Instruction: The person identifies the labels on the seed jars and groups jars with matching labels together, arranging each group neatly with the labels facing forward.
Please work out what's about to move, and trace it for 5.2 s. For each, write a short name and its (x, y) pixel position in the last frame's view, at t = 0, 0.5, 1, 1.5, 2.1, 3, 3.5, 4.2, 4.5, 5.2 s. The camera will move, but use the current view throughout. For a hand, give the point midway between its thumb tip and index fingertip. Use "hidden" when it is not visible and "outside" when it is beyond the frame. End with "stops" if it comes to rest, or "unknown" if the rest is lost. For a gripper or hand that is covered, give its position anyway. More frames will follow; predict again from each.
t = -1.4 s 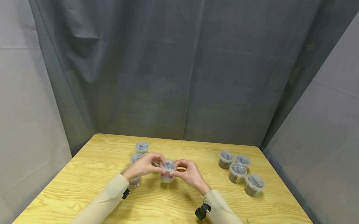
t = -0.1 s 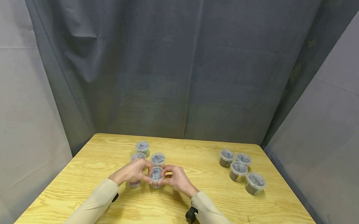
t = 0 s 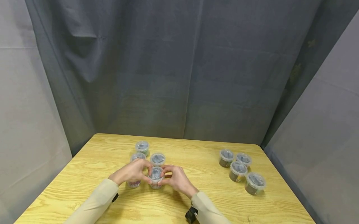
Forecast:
clear seed jar with green label: (255, 184) (255, 184) (255, 184) (255, 184) (255, 184) (255, 184) (254, 184) (255, 180) (247, 172) (225, 164)
left hand: (156, 178) (158, 177) (171, 168) (187, 167) (205, 169) (238, 182) (250, 188) (253, 188) (248, 180) (224, 166)
right hand: (166, 179) (165, 176) (185, 163) (206, 162) (236, 160) (263, 172) (263, 174) (265, 169) (258, 163) (236, 155)

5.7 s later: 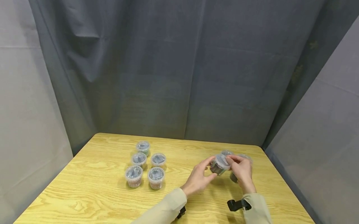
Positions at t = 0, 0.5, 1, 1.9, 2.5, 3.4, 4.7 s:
clear seed jar with green label: (220, 165) (211, 164) (204, 158) (204, 156) (203, 156) (202, 156) (199, 155)
left hand: (221, 163) (215, 161) (210, 155) (207, 158) (205, 158) (205, 157) (203, 156)
right hand: (231, 155) (222, 154) (212, 154) (215, 154) (215, 156) (214, 155) (211, 152)

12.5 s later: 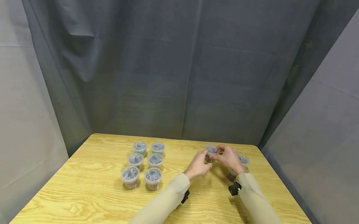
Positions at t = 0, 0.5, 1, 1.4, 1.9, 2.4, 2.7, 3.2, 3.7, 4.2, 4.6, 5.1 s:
clear seed jar with green label: (211, 154) (205, 153) (203, 154) (201, 154) (199, 155) (198, 154) (198, 154) (197, 153) (198, 152) (197, 152) (196, 151) (189, 149)
left hand: (215, 154) (207, 152) (202, 152) (202, 152) (203, 152) (202, 155) (201, 153) (200, 153) (201, 153) (201, 154) (199, 152) (194, 146)
right hand: (217, 154) (212, 154) (209, 152) (208, 151) (209, 153) (209, 154) (210, 154) (208, 153) (208, 152) (209, 153) (208, 152) (198, 148)

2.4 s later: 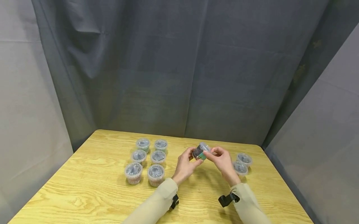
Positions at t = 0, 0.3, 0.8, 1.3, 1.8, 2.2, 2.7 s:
clear seed jar with green label: (201, 152) (201, 152) (200, 151) (201, 151) (200, 150) (199, 149) (192, 147)
left hand: (205, 153) (203, 152) (203, 151) (203, 152) (203, 152) (202, 150) (196, 145)
right hand: (212, 152) (212, 152) (211, 151) (211, 150) (212, 152) (210, 150) (201, 147)

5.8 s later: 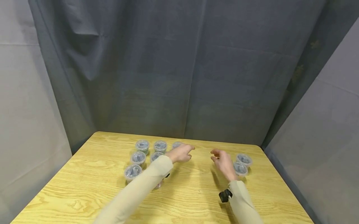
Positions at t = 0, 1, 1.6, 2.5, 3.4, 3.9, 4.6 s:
clear seed jar with yellow label: (240, 171) (240, 171) (238, 172) (225, 166) (205, 158) (203, 157) (200, 153)
left hand: (198, 151) (228, 166) (236, 172) (226, 166) (209, 155) (208, 153) (204, 151)
right hand: (215, 153) (251, 162) (250, 167) (237, 162) (216, 155) (211, 156) (211, 152)

